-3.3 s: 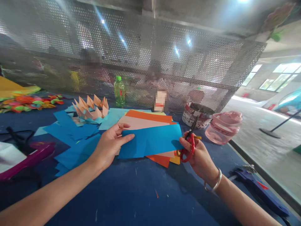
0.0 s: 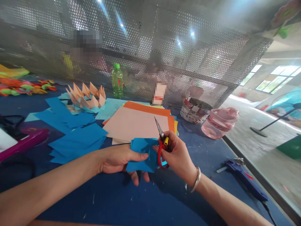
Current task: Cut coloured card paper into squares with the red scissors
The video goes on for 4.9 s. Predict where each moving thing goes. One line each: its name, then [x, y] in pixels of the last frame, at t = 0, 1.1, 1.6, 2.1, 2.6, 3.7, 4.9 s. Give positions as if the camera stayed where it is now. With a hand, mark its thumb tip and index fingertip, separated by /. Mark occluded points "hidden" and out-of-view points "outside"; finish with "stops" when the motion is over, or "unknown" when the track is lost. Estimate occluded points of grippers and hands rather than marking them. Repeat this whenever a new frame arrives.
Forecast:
red-handled scissors: [162, 143] [160, 143] [160, 143] [160, 143] [160, 143] [169, 154] [165, 156]
blue card strip: [143, 154] [146, 156] [146, 157] [146, 157] [146, 157] [141, 116] [148, 125]
left hand: [154, 157]/[159, 161] [152, 161]/[160, 164] [152, 162]/[161, 164] [153, 162]/[161, 162] [153, 161]/[159, 163] [140, 126]/[141, 134] [146, 134]/[151, 137]
right hand: [154, 148]/[160, 141] [159, 149]/[158, 142] [158, 149]/[157, 142] [160, 150]/[157, 142] [158, 149]/[157, 141] [160, 153]/[162, 157] [155, 157]/[152, 158]

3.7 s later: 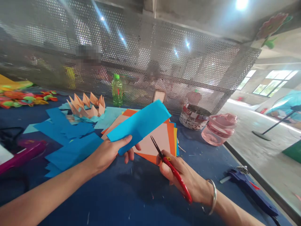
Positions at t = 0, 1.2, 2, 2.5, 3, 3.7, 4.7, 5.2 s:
red-handled scissors: [168, 165] [164, 168] [163, 167] [162, 168] [162, 167] [164, 168] stops
blue card strip: [139, 126] [147, 134] [147, 135] [147, 135] [146, 135] [146, 143] [144, 152] [145, 152]
left hand: [139, 137]/[140, 144] [144, 145]/[150, 147] [145, 145]/[150, 150] [145, 146]/[149, 151] [143, 145]/[148, 153] [149, 151]/[151, 167] [149, 158]/[156, 171] [150, 161]/[157, 178]
right hand: [159, 165]/[161, 168] [154, 170]/[152, 169] [155, 171]/[153, 173] [151, 170]/[155, 175] [153, 172]/[158, 175] [153, 170]/[153, 176] [154, 172]/[154, 182] [156, 176]/[152, 179]

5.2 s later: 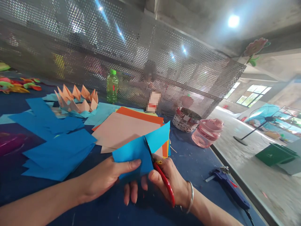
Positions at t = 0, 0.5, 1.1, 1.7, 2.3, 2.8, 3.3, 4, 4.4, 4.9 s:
red-handled scissors: [158, 168] [158, 168] [157, 169] [158, 169] [159, 168] [163, 161] [162, 160] [166, 144] stops
blue card strip: [140, 151] [135, 155] [134, 157] [136, 164] [136, 164] [129, 151] [139, 166] [132, 149] stops
left hand: [144, 160]/[150, 176] [144, 160]/[151, 175] [144, 159]/[148, 182] [145, 165]/[147, 194] [147, 164]/[149, 197] [142, 151]/[143, 165] [147, 170]/[147, 166] [135, 142]/[132, 147] [133, 139]/[133, 140] [136, 140]/[136, 139]
right hand: [150, 174]/[145, 178] [151, 171]/[144, 181] [142, 172]/[144, 174] unknown

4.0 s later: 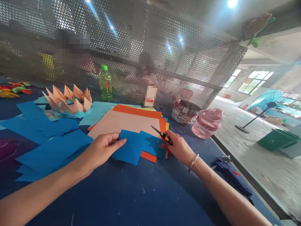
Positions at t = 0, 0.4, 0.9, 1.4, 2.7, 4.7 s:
blue card piece: [152, 144] [152, 144] [152, 144] [150, 138] [145, 141] [142, 142]
left hand: [131, 139]/[129, 145] [128, 137]/[130, 137] [131, 137]/[132, 136] [130, 139]/[131, 140] [132, 143]/[128, 146] unknown
right hand: [163, 142]/[163, 136] [162, 145]/[164, 135] [163, 145]/[164, 136] [162, 141]/[166, 134] [158, 146]/[159, 136] [155, 147]/[159, 139]

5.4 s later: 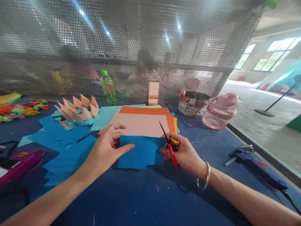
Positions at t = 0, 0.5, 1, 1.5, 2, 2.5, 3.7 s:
left hand: [136, 144]/[128, 131] [138, 146]/[134, 144] [137, 147]/[131, 150] [137, 146]/[132, 148] [137, 144]/[133, 147] stops
right hand: [158, 151]/[162, 142] [159, 150]/[162, 139] [156, 151]/[166, 146] [158, 145]/[167, 150] [156, 148]/[162, 149] [155, 152]/[162, 147] [155, 151]/[158, 145]

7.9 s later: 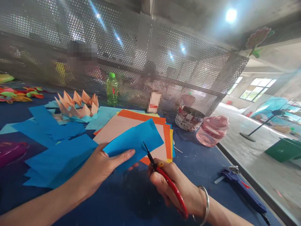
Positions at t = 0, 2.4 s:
blue card strip: [125, 149] [131, 159]
blue card piece: [147, 137] [153, 146]
left hand: [138, 148]/[136, 152] [143, 158]/[144, 158]

